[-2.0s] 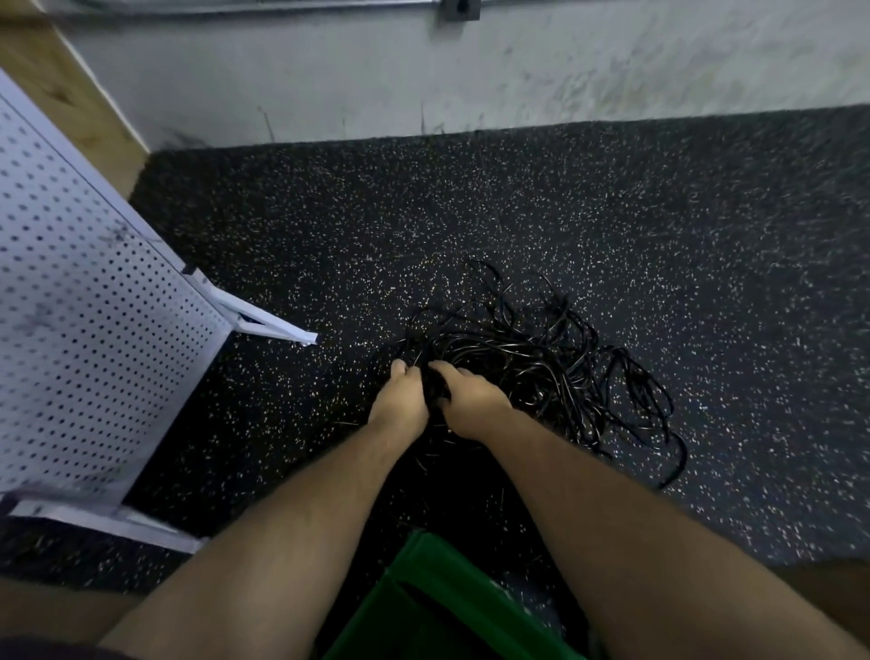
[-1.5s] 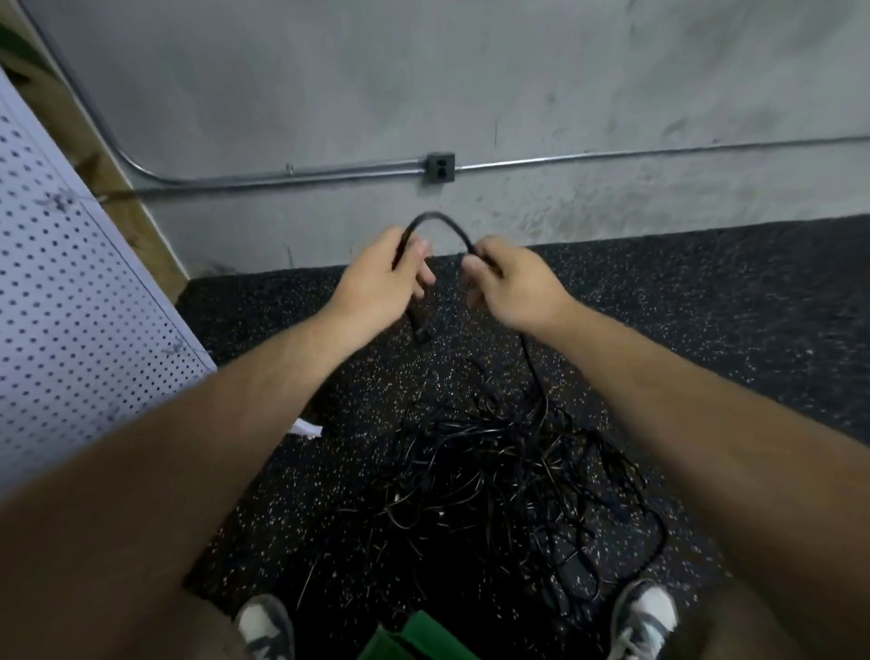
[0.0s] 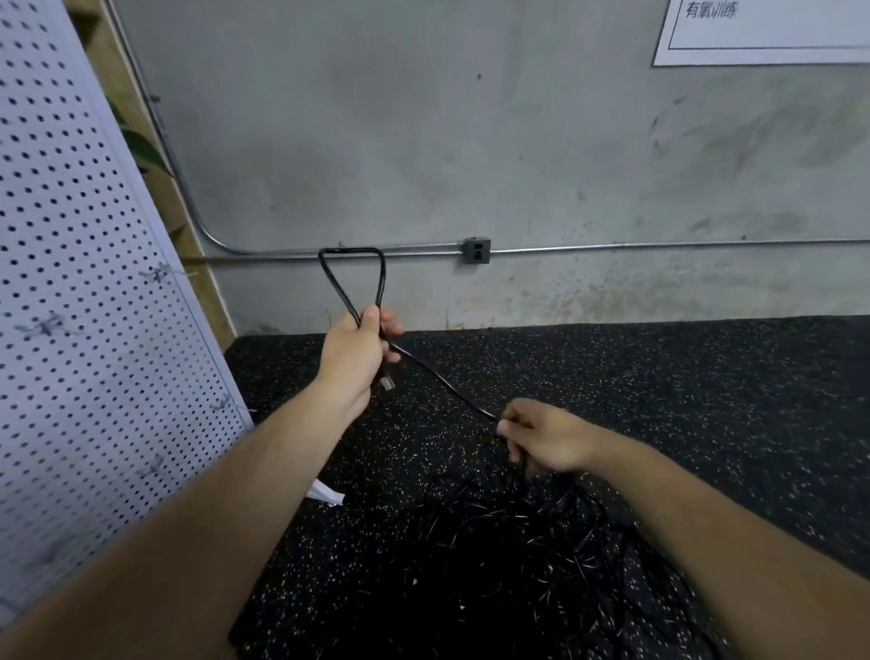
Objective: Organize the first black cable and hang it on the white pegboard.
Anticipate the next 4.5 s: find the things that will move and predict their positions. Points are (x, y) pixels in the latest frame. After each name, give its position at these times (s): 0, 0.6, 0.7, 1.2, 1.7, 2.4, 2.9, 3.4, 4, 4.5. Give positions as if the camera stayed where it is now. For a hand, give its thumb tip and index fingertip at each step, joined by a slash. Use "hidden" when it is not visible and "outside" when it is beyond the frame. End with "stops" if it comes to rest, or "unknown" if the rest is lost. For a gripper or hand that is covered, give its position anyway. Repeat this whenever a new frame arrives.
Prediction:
black power cable: (408, 355) (430, 385) (443, 384) (514, 343) (516, 346) (500, 398) (458, 396) (386, 320) (387, 359) (424, 365)
left hand: (369, 309)/(388, 313) (438, 347)/(454, 360) (453, 351)/(468, 370) (493, 343)/(455, 383) (483, 367)/(485, 400) (485, 332)/(514, 364) (461, 315)/(461, 341) (335, 243)/(348, 267) (408, 297)/(422, 318) (446, 324)/(440, 349)
right hand: (500, 423)/(504, 437) (476, 372)/(477, 376) (489, 352)/(494, 355) (515, 327)/(493, 313) (542, 288)/(537, 315) (504, 333)/(492, 320) (475, 319)/(479, 316) (470, 433)/(476, 443) (439, 415)/(419, 412) (442, 396)/(457, 380)

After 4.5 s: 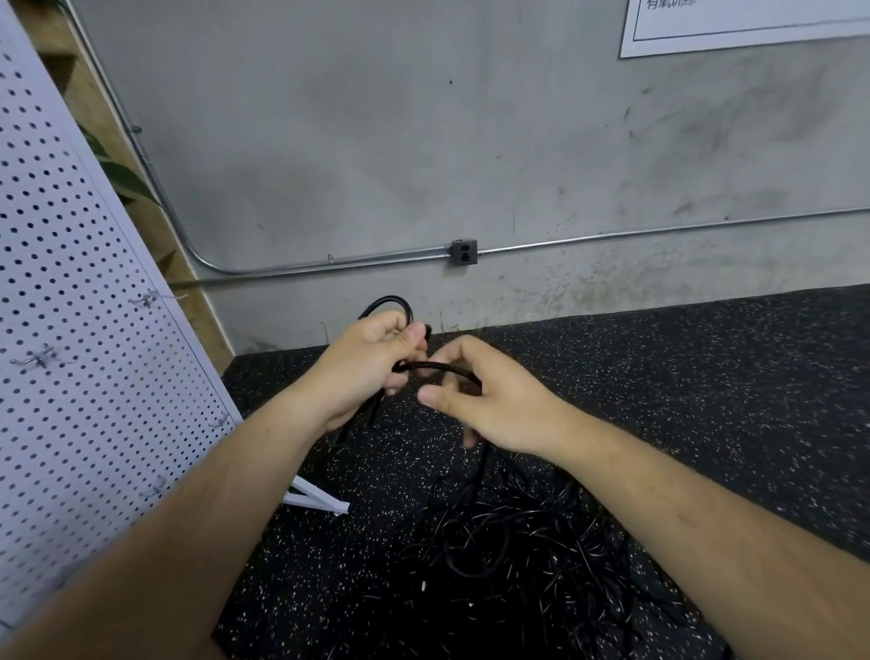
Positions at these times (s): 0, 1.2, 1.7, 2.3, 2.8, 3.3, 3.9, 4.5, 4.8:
black power cable: (401, 367) (424, 396) (407, 358) (391, 345) (314, 339) (407, 392) (393, 363) (303, 334) (327, 340)
left hand: (421, 326)/(417, 351) (407, 305)/(392, 345) (354, 271)/(365, 301) (352, 262)/(367, 286) (266, 261)/(278, 282) (417, 318)/(419, 344) (362, 275)/(372, 308) (222, 270)/(251, 290) (291, 271)/(309, 300)
right hand: (419, 395)/(434, 379) (431, 339)/(423, 349) (442, 346)/(428, 377) (418, 370)/(401, 399) (471, 454)/(480, 474) (426, 380)/(430, 378) (446, 383)/(443, 397) (476, 491)/(481, 506) (456, 464)/(454, 469)

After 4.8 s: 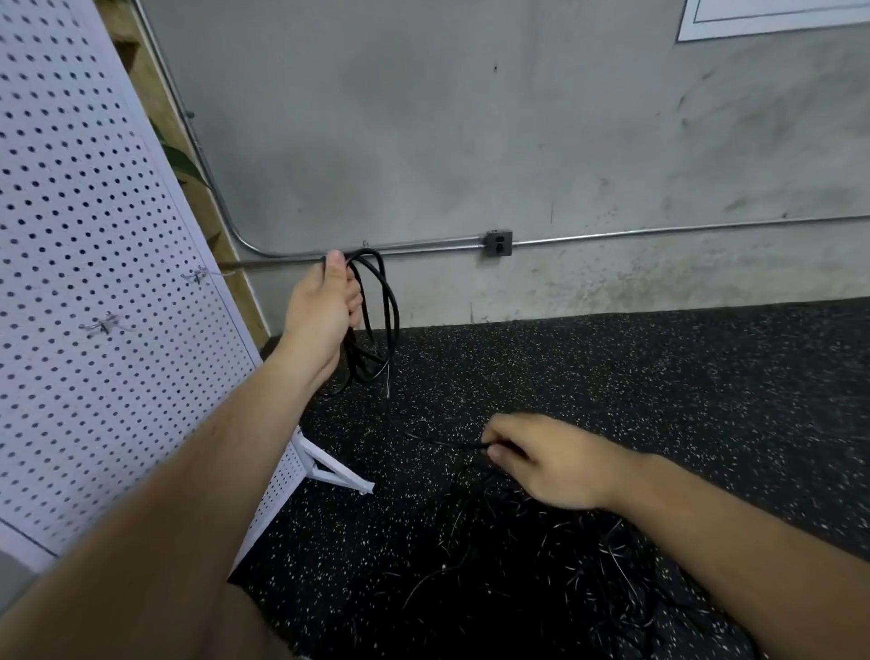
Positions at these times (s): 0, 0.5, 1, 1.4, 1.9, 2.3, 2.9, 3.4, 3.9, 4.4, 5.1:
black power cable: (367, 320) (473, 379) (461, 390) (495, 346) (493, 346) (494, 344) (510, 340) (496, 392) (451, 328) (397, 295) (446, 339)
left hand: (334, 251)/(351, 280) (471, 296)/(484, 332) (473, 297)/(460, 345) (501, 328)/(493, 359) (433, 349)/(450, 353) (433, 353)/(455, 362) (500, 388)/(491, 364) (497, 351)/(503, 363) (431, 272)/(441, 287) (364, 243)/(378, 260) (431, 305)/(444, 329)
right hand: (487, 449)/(485, 454) (490, 318)/(491, 319) (475, 331)/(463, 331) (520, 270)/(515, 289) (526, 317)/(534, 324) (522, 321)/(539, 316) (533, 316)/(539, 303) (501, 346)/(507, 319) (486, 368)/(472, 330) (510, 378)/(515, 368) (526, 345)/(519, 333)

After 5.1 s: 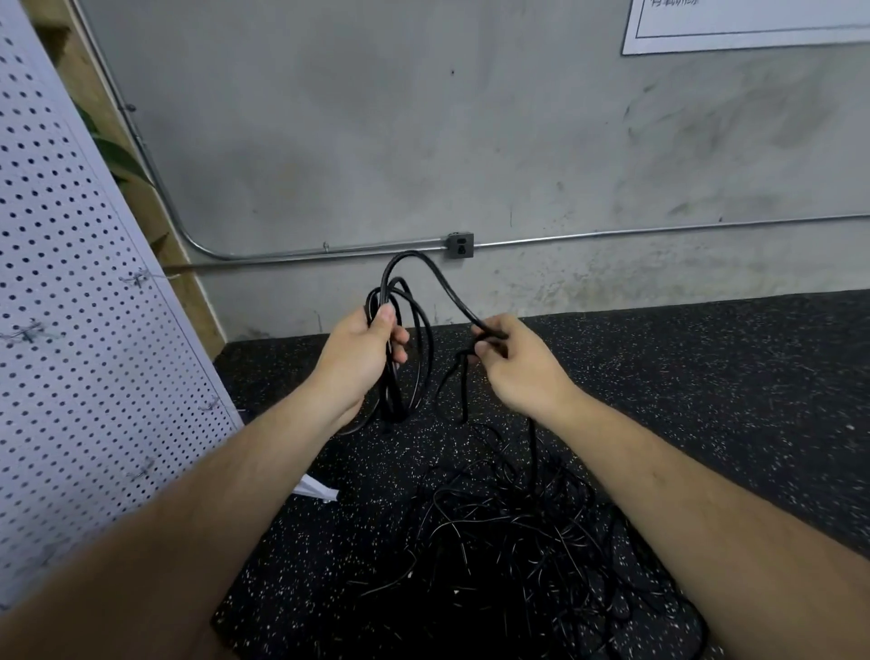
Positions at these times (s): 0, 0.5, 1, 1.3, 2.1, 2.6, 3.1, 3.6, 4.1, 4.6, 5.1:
black power cable: (402, 340) (441, 358) (435, 365) (400, 325) (360, 316) (361, 323) (432, 372) (417, 370) (445, 374) (386, 317) (342, 326)
left hand: (386, 306)/(400, 330) (425, 318)/(436, 328) (413, 315)/(422, 323) (358, 267)/(369, 280) (327, 267)/(344, 280) (364, 293)/(375, 304) (430, 322)/(439, 340) (416, 331)/(422, 350) (434, 312)/(442, 330) (341, 253)/(356, 272) (337, 277)/(350, 294)
right hand: (482, 344)/(475, 333) (477, 340)/(465, 298) (467, 337)/(453, 310) (468, 462)/(462, 451) (444, 403)/(453, 417) (427, 401)/(410, 395) (461, 338)/(483, 338) (505, 321)/(495, 320) (482, 308)/(482, 300) (443, 431)/(441, 428) (401, 426)/(394, 420)

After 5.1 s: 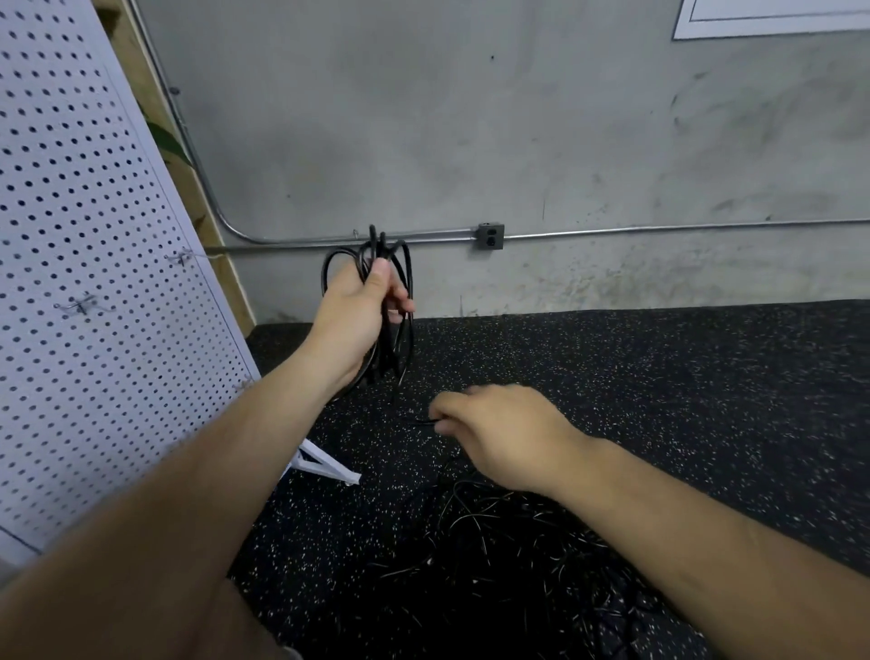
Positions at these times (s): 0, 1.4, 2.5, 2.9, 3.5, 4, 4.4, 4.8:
black power cable: (383, 310) (429, 330) (392, 289) (402, 318) (419, 330) (451, 351) (460, 362) (480, 367)
left hand: (379, 261)/(392, 279) (423, 285)/(429, 298) (355, 236)/(375, 242) (400, 267)/(420, 279) (422, 291)/(433, 304) (458, 311)/(468, 323) (463, 316)/(478, 327) (476, 293)/(495, 320)
right hand: (438, 413)/(431, 408) (536, 328)/(527, 329) (493, 419)/(500, 435) (468, 416)/(455, 413) (499, 391)/(466, 381) (475, 334)/(469, 327) (514, 297)/(498, 295) (535, 283)/(536, 305)

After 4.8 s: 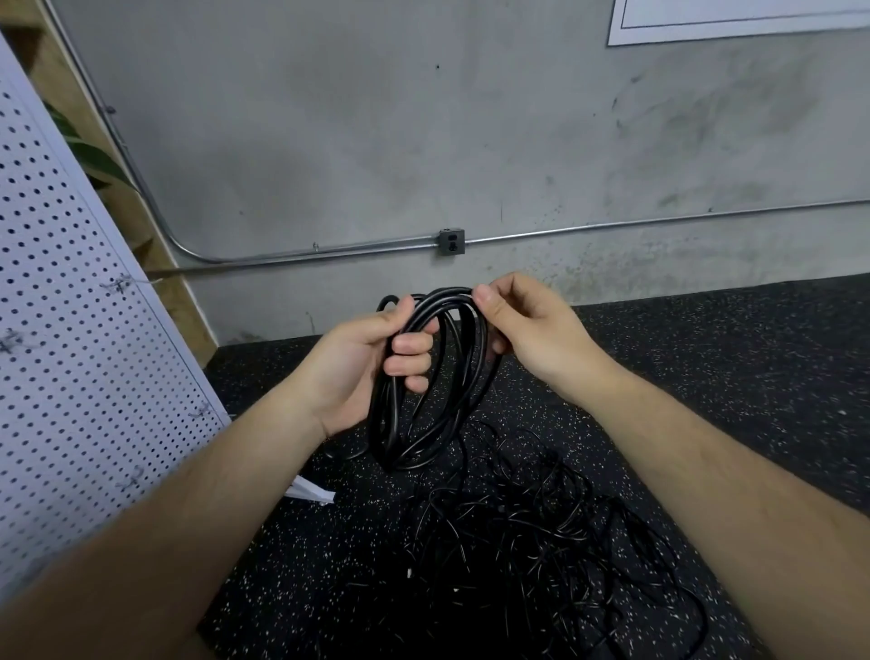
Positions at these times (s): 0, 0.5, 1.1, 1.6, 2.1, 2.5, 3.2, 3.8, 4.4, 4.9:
black power cable: (428, 377) (359, 306) (345, 322) (404, 344) (397, 346) (428, 384) (406, 341) (424, 384) (418, 412) (418, 360)
left hand: (418, 303)/(438, 329) (298, 243)/(321, 252) (339, 271)/(357, 285) (420, 317)/(417, 321) (402, 308)/(401, 314) (440, 335)/(453, 352) (394, 311)/(394, 307) (461, 359)/(452, 353) (445, 369)/(436, 380) (397, 278)/(397, 297)
right hand: (477, 290)/(482, 311) (440, 404)/(438, 427) (443, 410)/(396, 396) (416, 365)/(425, 361) (412, 407)/(409, 407) (418, 374)/(474, 312) (486, 318)/(469, 341) (464, 348)/(473, 332) (439, 383)/(425, 373) (453, 284)/(411, 343)

